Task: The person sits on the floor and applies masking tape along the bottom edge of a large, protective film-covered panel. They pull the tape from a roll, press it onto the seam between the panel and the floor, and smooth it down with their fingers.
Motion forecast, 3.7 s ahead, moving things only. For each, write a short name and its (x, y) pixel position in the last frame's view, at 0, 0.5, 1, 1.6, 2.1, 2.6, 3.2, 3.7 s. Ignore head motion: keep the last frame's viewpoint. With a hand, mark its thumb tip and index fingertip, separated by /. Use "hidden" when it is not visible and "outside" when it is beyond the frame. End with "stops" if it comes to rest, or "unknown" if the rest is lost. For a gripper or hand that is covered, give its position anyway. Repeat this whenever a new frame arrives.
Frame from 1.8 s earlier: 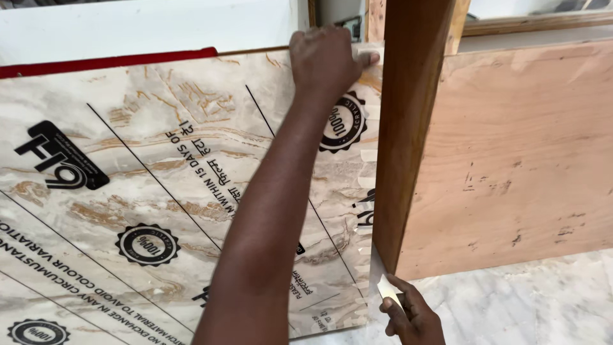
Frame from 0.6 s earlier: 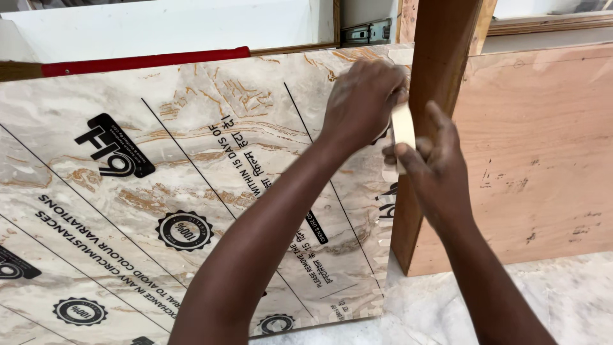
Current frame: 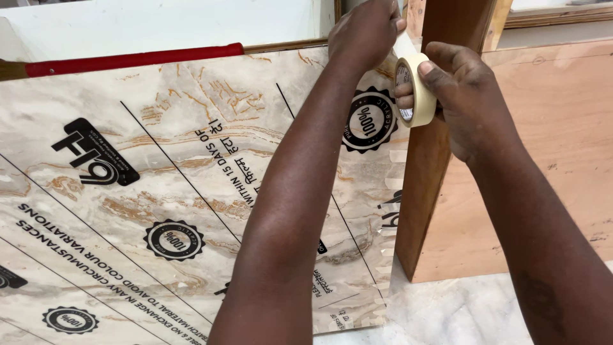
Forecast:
roll of cream masking tape: (416, 90) (400, 114) (399, 113) (407, 116) (388, 130) (365, 157) (373, 104) (373, 110)
left hand: (402, 19)/(390, 28) (398, 21)/(389, 24) (390, 31)/(383, 34) (408, 48)/(393, 40) (408, 57)/(392, 43) (399, 35)/(382, 34) (369, 28)/(363, 32) (367, 34)/(357, 42)
right hand: (426, 61)/(426, 46) (408, 68)/(393, 76) (409, 72)/(389, 74) (419, 75)/(404, 82) (393, 87)/(384, 93) (374, 121)/(365, 126) (385, 69)/(375, 66) (384, 71)/(373, 73)

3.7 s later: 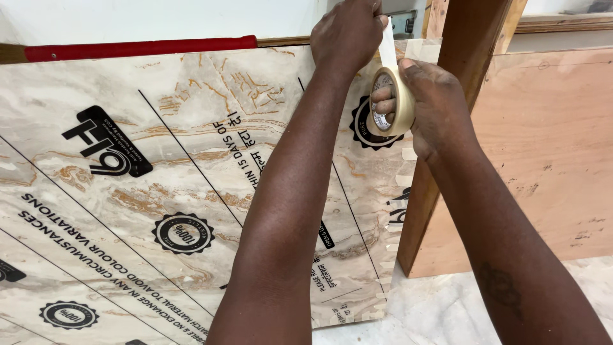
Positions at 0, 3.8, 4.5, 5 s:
roll of cream masking tape: (392, 102) (335, 94) (330, 99) (321, 139)
right hand: (409, 60)/(393, 62) (344, 63)/(328, 64) (337, 65)/(324, 70) (315, 98)/(311, 95)

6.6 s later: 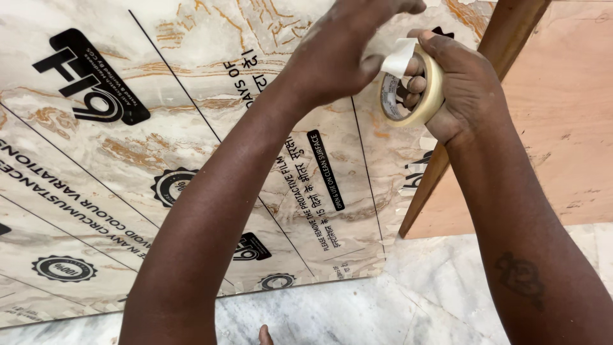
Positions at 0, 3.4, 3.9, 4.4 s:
roll of cream masking tape: (411, 85) (378, 94) (376, 123) (373, 152)
left hand: (381, 50)/(411, 9) outside unknown
right hand: (433, 34)/(412, 33) (402, 41)/(386, 50) (291, 139)/(282, 152) (379, 111)/(365, 117)

